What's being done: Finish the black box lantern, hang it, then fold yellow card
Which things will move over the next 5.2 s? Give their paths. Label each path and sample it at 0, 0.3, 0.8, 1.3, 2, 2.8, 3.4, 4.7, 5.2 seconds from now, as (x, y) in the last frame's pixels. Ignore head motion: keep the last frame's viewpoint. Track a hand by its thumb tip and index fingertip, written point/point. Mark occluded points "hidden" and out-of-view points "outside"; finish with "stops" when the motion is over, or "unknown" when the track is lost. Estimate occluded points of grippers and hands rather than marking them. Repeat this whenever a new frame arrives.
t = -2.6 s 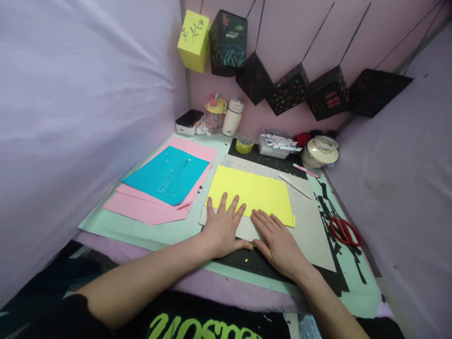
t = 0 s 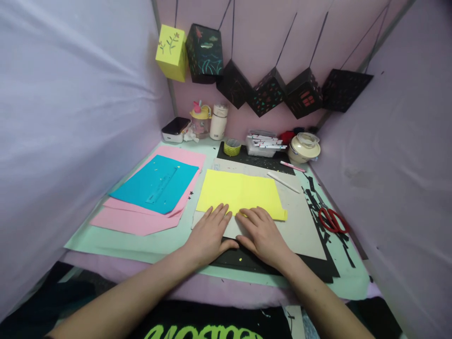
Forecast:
left hand: (239, 244)/(233, 214) (239, 246)/(231, 214) (240, 245)/(232, 213) (249, 240)/(237, 214) (270, 258)/(269, 217) (282, 254)/(269, 221) (289, 259)/(279, 219) (292, 260)/(284, 218) (292, 260)/(284, 218)
right hand: (238, 236)/(236, 217) (238, 235)/(236, 218) (265, 234)/(261, 220) (273, 233)/(269, 220) (285, 228)/(280, 216) (281, 231)/(279, 220) (295, 228)/(288, 216) (295, 227)/(287, 217) (291, 228)/(285, 217)

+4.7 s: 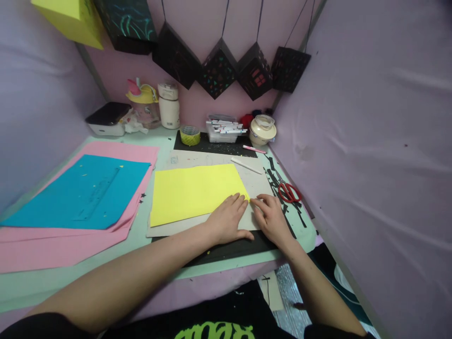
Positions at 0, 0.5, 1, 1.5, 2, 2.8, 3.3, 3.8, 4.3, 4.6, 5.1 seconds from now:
yellow card sheet: (198, 192) (198, 192) (198, 191) (198, 192) (198, 192) (198, 192) (198, 191) (201, 192) (198, 191) (197, 191) (175, 168)
left hand: (257, 240)/(248, 202) (256, 240)/(248, 202) (256, 240)/(248, 202) (256, 240)/(248, 204) (256, 239)/(247, 203) (255, 239)/(247, 205) (255, 239)/(247, 206) (255, 239)/(247, 205) (248, 218)/(243, 201) (241, 211)/(242, 200) (225, 172)/(227, 172)
right hand: (258, 208)/(250, 200) (255, 210)/(248, 201) (254, 211)/(249, 201) (256, 211)/(249, 203) (255, 213)/(249, 203) (256, 212)/(250, 203) (255, 213)/(249, 203) (252, 215)/(246, 204) (254, 204)/(247, 198) (252, 202)/(245, 201) (240, 168)/(237, 173)

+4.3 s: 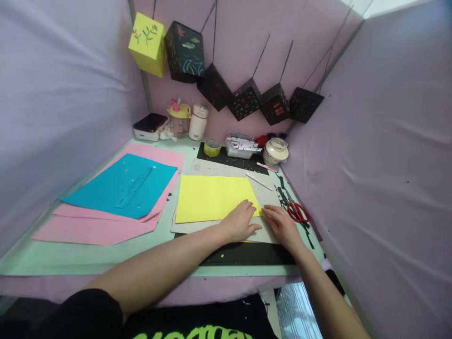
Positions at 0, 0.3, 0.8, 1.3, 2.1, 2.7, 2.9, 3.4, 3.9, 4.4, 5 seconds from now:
yellow card sheet: (216, 198) (216, 197) (213, 174) (193, 169) (207, 176) (216, 179) (222, 177) (227, 181) (237, 182) (244, 183) (245, 176)
left hand: (261, 229)/(256, 212) (254, 221)/(255, 212) (251, 183)/(252, 183) (238, 175)/(235, 179) (231, 171)/(228, 178) (230, 172)/(227, 178) (226, 168)/(223, 175) (230, 172)/(225, 179) (230, 174)/(227, 177) (231, 172)/(227, 176) (223, 162)/(219, 168)
right hand: (266, 217)/(260, 210) (265, 215)/(258, 213) (265, 181)/(262, 185) (246, 177)/(243, 179) (251, 177)/(249, 178) (253, 176)/(249, 181) (252, 176)/(249, 175) (247, 180)/(243, 177) (252, 179)/(246, 181) (254, 178)/(248, 181) (259, 178)/(254, 180)

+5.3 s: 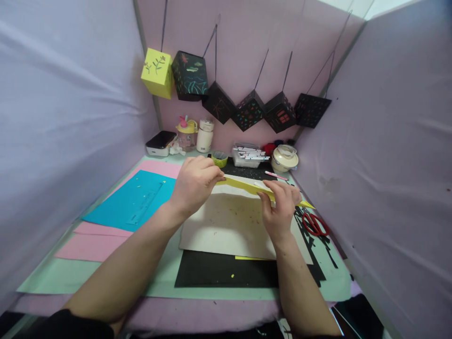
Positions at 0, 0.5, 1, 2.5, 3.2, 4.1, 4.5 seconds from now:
yellow card sheet: (249, 188) (248, 197) (242, 195) (221, 175) (258, 172) (243, 203) (242, 205)
left hand: (223, 173)/(220, 179) (241, 193)/(240, 194) (237, 190)/(237, 195) (196, 157)/(196, 158) (211, 163)/(217, 162) (229, 231)/(231, 201) (216, 215)/(225, 209)
right hand: (264, 190)/(263, 188) (249, 195)/(247, 196) (253, 194)/(251, 198) (283, 186)/(283, 183) (277, 185)/(269, 174) (230, 219)/(231, 203) (243, 220)/(232, 208)

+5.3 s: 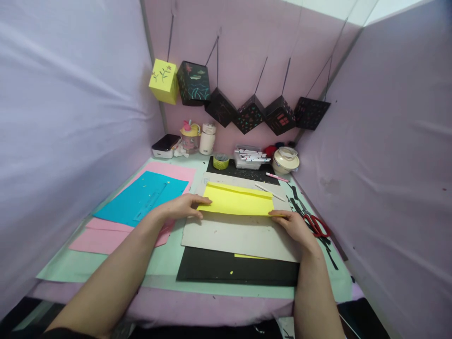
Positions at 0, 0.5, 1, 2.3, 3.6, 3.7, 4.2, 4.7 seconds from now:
yellow card sheet: (237, 201) (239, 201) (238, 203) (236, 206) (232, 204) (233, 204) (238, 205) (238, 212)
right hand: (273, 217)/(269, 215) (275, 210)/(275, 218) (272, 206)/(275, 215) (269, 211)/(267, 207) (267, 201)/(272, 197) (266, 203)/(269, 196) (268, 197)/(275, 182) (234, 205)/(235, 201)

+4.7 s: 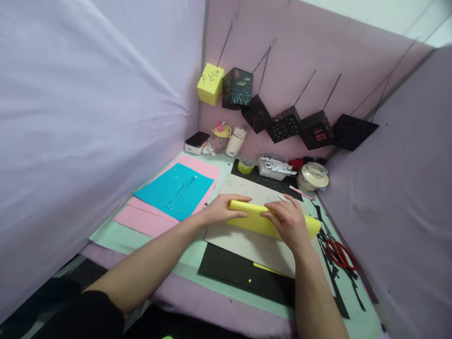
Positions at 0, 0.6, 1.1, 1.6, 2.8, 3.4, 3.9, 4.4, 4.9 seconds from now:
yellow card sheet: (267, 220) (270, 227) (271, 228) (269, 232) (275, 235) (278, 236) (272, 210) (264, 211) (265, 212)
left hand: (247, 215)/(252, 201) (246, 211)/(252, 208) (244, 207)/(253, 208) (249, 219)/(254, 212) (253, 218)/(255, 217) (254, 221)/(257, 220) (241, 206)/(247, 204) (249, 210)/(250, 206) (257, 212)/(257, 210)
right hand: (263, 213)/(264, 209) (265, 216)/(266, 215) (266, 217)/(268, 216) (263, 219)/(266, 217) (262, 219)/(261, 219) (261, 219)/(258, 223) (276, 215)/(276, 205) (268, 215)/(267, 210) (270, 215)/(267, 213)

